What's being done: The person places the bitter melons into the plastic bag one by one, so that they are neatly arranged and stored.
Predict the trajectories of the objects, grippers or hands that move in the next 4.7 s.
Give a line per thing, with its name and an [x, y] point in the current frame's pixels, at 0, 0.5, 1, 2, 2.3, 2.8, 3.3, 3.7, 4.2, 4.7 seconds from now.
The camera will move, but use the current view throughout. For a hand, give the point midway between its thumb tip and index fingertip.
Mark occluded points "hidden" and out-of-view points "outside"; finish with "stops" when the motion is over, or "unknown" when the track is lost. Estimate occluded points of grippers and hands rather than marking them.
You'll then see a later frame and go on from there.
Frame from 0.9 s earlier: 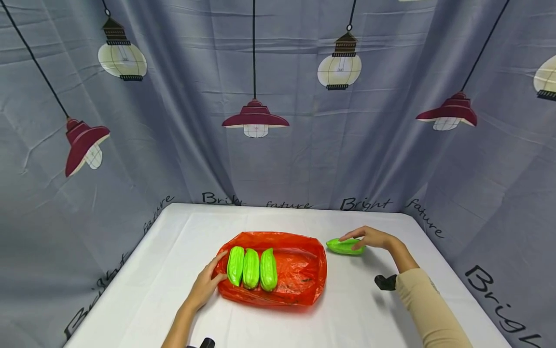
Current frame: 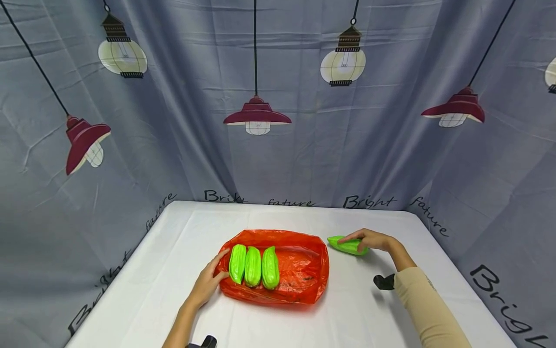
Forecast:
green bitter melon: [348, 246] [349, 245] [350, 243] [332, 224] [316, 229] [298, 241] [290, 256] [288, 261] [287, 265] [288, 268]
right hand: [356, 249] [354, 247] [352, 242] [336, 226] [321, 231] [302, 244] [293, 257] [290, 263] stops

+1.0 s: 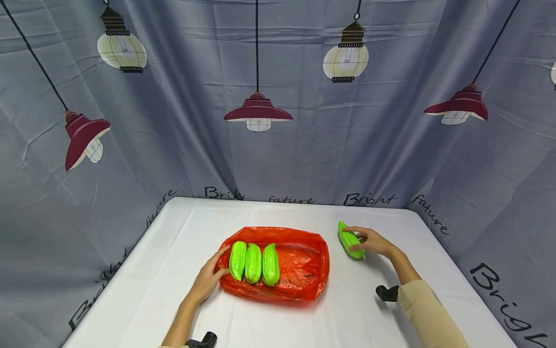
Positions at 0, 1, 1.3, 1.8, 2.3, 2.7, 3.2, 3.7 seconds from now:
green bitter melon: [351, 241] [333, 222] [317, 227] [299, 239] [291, 254] [289, 258] [287, 263] [288, 265]
right hand: [353, 240] [337, 224] [322, 229] [303, 242] [293, 255] [291, 260] stops

